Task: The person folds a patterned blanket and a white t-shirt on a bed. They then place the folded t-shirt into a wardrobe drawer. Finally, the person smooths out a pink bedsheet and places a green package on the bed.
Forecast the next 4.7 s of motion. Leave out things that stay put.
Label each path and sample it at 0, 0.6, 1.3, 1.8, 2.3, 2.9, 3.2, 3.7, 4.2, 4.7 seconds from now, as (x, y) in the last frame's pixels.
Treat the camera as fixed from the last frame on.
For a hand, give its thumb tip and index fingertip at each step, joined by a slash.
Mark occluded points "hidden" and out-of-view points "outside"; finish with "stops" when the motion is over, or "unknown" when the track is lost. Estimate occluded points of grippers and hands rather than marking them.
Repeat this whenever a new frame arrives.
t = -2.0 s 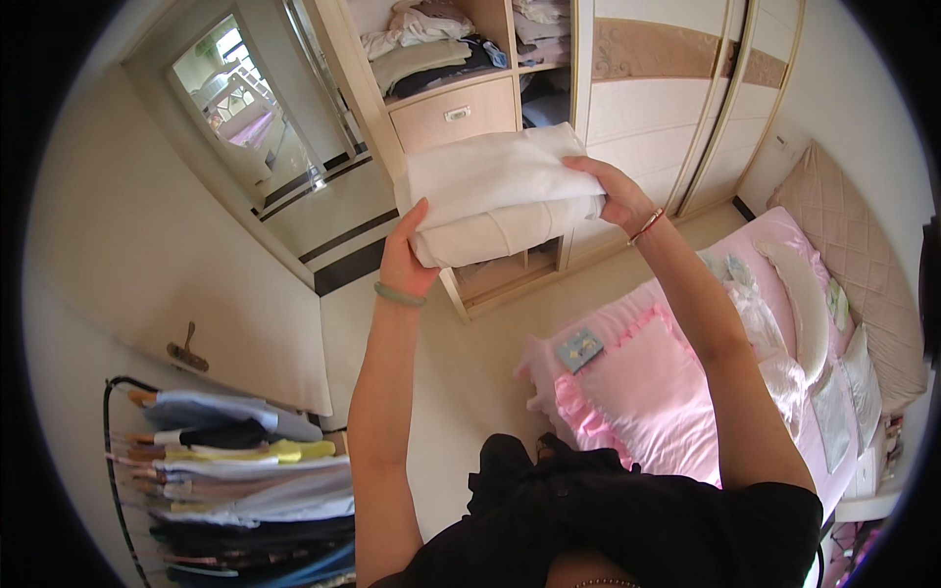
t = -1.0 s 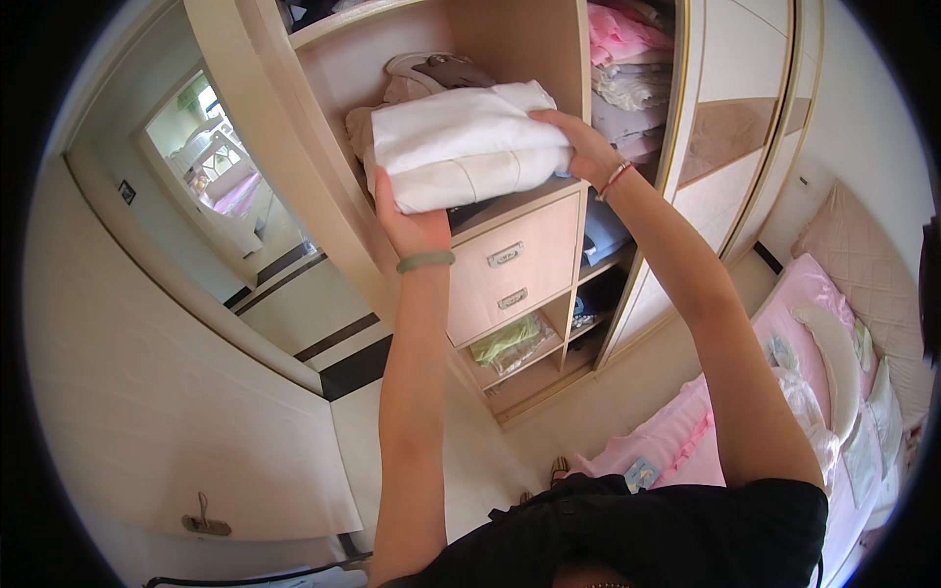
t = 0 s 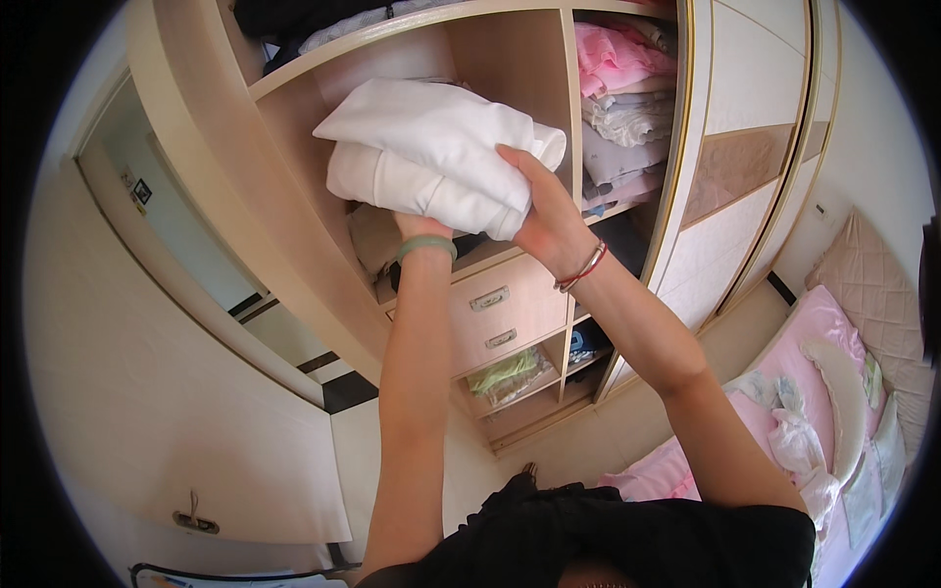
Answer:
folded white t-shirt: (434, 129) (447, 79) (408, 85) (431, 98) (367, 160) hidden hidden hidden hidden hidden
folded cream-white garment: (419, 188) (400, 100) (415, 136) (427, 163) (409, 219) (471, 225) (586, 330) (579, 434) (538, 425) (498, 351)
left hand: (390, 151)/(406, 131) (382, 81)/(398, 75) unknown
right hand: (502, 148)/(480, 142) (452, 87)/(444, 81) (391, 90)/(417, 74) (412, 64)/(420, 73) (336, 140)/(338, 130) (449, 138)/(461, 107) (637, 306)/(611, 303) (597, 439)/(580, 441) (567, 416)/(552, 417) (518, 346)/(509, 342)

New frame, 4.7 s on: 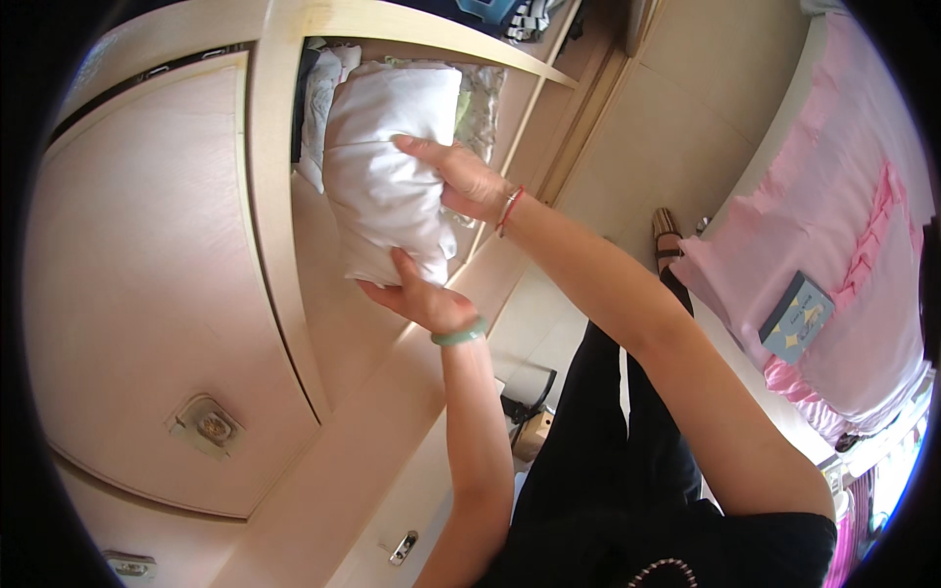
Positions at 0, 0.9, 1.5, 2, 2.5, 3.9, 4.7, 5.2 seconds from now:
folded cream-white garment: (390, 173) (392, 144) (449, 324) (449, 324) hidden hidden hidden hidden
left hand: (395, 254)/(359, 255) (442, 171)/(419, 164) unknown
right hand: (399, 141)/(385, 140) (696, 13)/outside unknown

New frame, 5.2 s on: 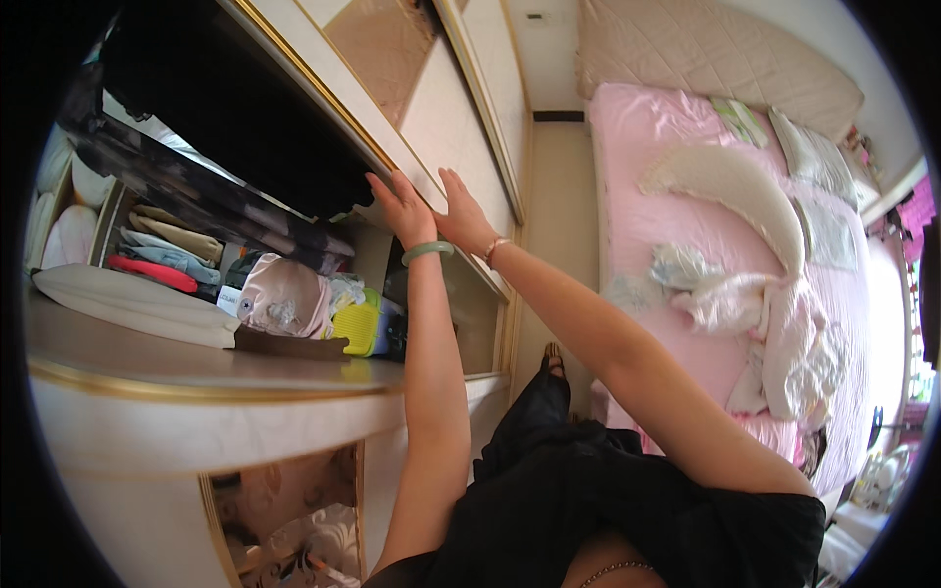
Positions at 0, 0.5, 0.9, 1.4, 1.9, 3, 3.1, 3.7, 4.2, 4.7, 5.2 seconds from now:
white sliding wardrobe door with bronze band: (429, 118) (430, 88) (443, 62) (417, 56) (414, 92) hidden hidden hidden hidden hidden hidden
pink bedsheet: (698, 243) (698, 243) (698, 243) (698, 243) (698, 243) (658, 209) (658, 209) (654, 213) (649, 185) (638, 186) (635, 197)
left hand: (398, 169)/(372, 167) (410, 138)/(392, 131) (424, 89)/(411, 89) (430, 69)/(414, 72) (435, 118)/(418, 122) (637, 107)/(636, 96) (637, 107)/(637, 96) (620, 102)/(620, 103) (597, 71)/(595, 74) (582, 93)/(572, 93) (566, 109)/(561, 114)
right hand: (425, 212)/(444, 168) (424, 172)/(440, 142) (438, 132)/(454, 135) (442, 108)/(454, 112) (520, 99)/(518, 104) (674, 107)/(671, 111) (676, 106)/(673, 110) (694, 117)/(701, 122) (689, 96)/(695, 100) (672, 99)/(679, 96) (672, 98)/(681, 98)

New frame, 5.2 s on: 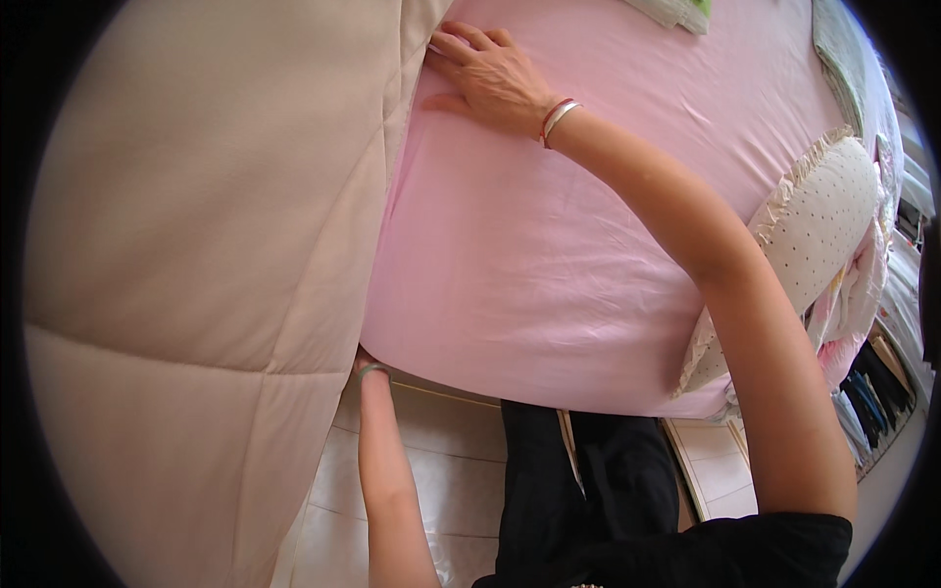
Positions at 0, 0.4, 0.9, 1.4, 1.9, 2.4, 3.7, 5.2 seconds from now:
pink bedsheet: (566, 235) (570, 236) (579, 237) (613, 160) (619, 157) (629, 122) (586, 117) (522, 240)
folded green and white cloth: (673, 12) (673, 12) (673, 12) (673, 12) outside (652, 226) stops
left hand: (364, 336)/(370, 335) (394, 367)/(387, 355) (455, 162)/(401, 134) (489, 96)/(440, 55) (485, 73)/(448, 38) (522, 1)/outside (500, 8)/outside (347, 339)/(351, 328)
right hand: (424, 97)/(422, 52) (426, 80)/(431, 54) (437, 92)/(424, 54) (451, 65)/(440, 57) outside outside outside (412, 115)/(407, 107)

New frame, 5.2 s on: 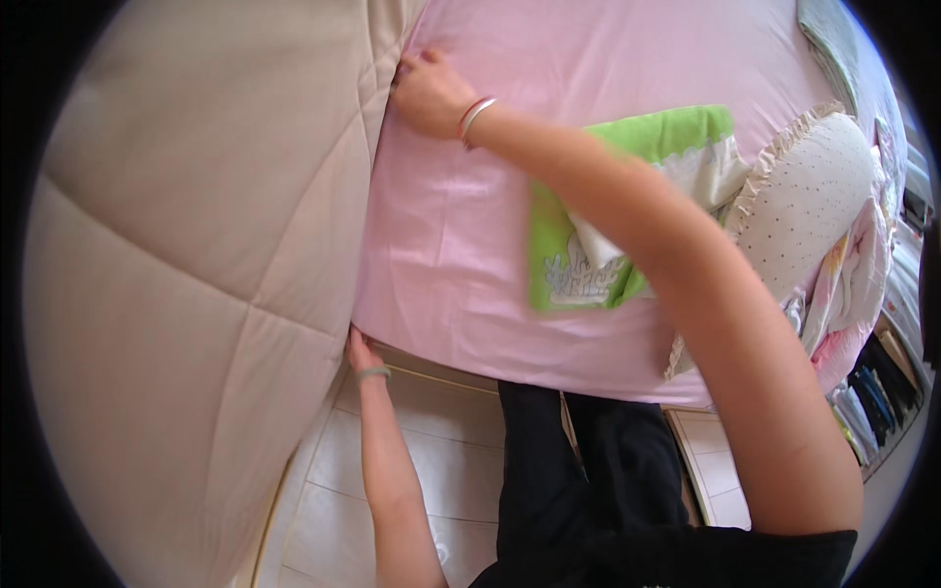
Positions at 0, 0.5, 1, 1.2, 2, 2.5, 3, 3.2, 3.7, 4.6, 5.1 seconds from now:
pink bedsheet: (515, 220) (520, 201) (514, 203) (500, 199) (482, 196) (663, 83) (663, 83) (663, 83) (663, 83) (663, 83) (642, 45)
folded green and white cloth: (632, 206) (632, 206) (632, 206) (632, 206) (632, 206) (634, 201) (602, 317) (699, 430) (764, 309) (839, 301) (839, 301)
left hand: (349, 317)/(353, 308) (354, 306)/(362, 297) (352, 302)/(365, 293) (354, 289)/(370, 281) (351, 306)/(365, 300) (440, 259)/(411, 232) (565, 305)/(541, 278) (687, 384)/(675, 336) (817, 268)/(819, 225) outside outside
right hand: (403, 104)/(399, 97) (433, 69)/(413, 51) (433, 66)/(413, 44) (418, 56)/(406, 33) (400, 307)/(368, 267) (606, 184)/(620, 122) (599, 342)/(598, 264) (694, 423)/(678, 363) (778, 324)/(791, 314) (704, 76)/(724, 52) (697, 93)/(714, 62)

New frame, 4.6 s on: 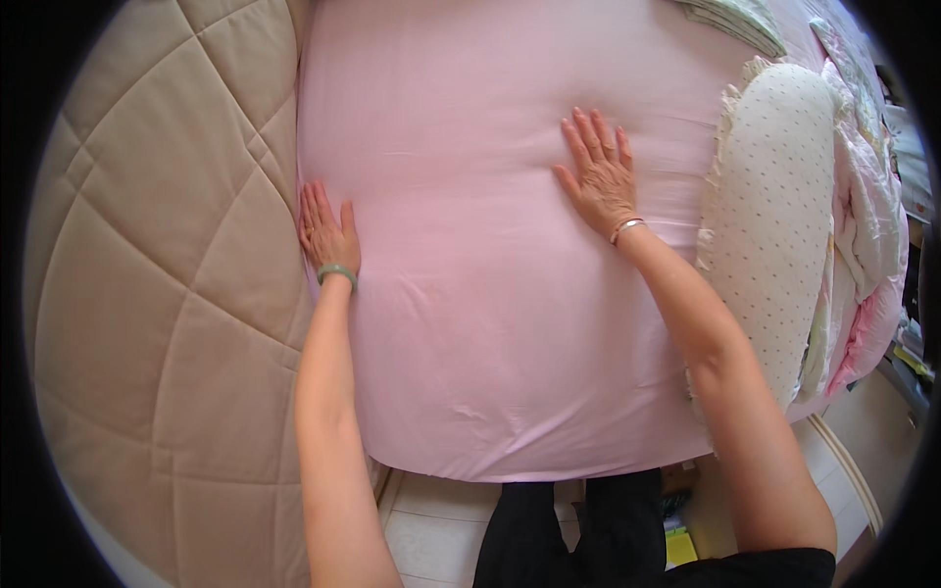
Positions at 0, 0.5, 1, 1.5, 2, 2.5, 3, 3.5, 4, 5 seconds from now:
pink bedsheet: (507, 243) (481, 178) (467, 175) (461, 202) (441, 222) (434, 220) (474, 211) (502, 121) (485, 131) (460, 161)
left hand: (350, 203)/(320, 181) (346, 70)/(312, 59) (336, 121)/(310, 104) (335, 162)/(326, 131) (340, 161)/(336, 132) (340, 160)/(330, 135) (343, 156)/(311, 130) (344, 136)/(314, 118) (354, 137)/(324, 116) (343, 143)/(318, 118)
right hand: (556, 169)/(566, 125) (568, 183)/(568, 138) (576, 186)/(573, 139) (559, 136)/(546, 100) (314, 98)/(322, 89) (301, 92)/(299, 89) (317, 116)/(307, 105) (316, 118)/(314, 113) (312, 87)/(311, 59) (381, 68)/(363, 47)

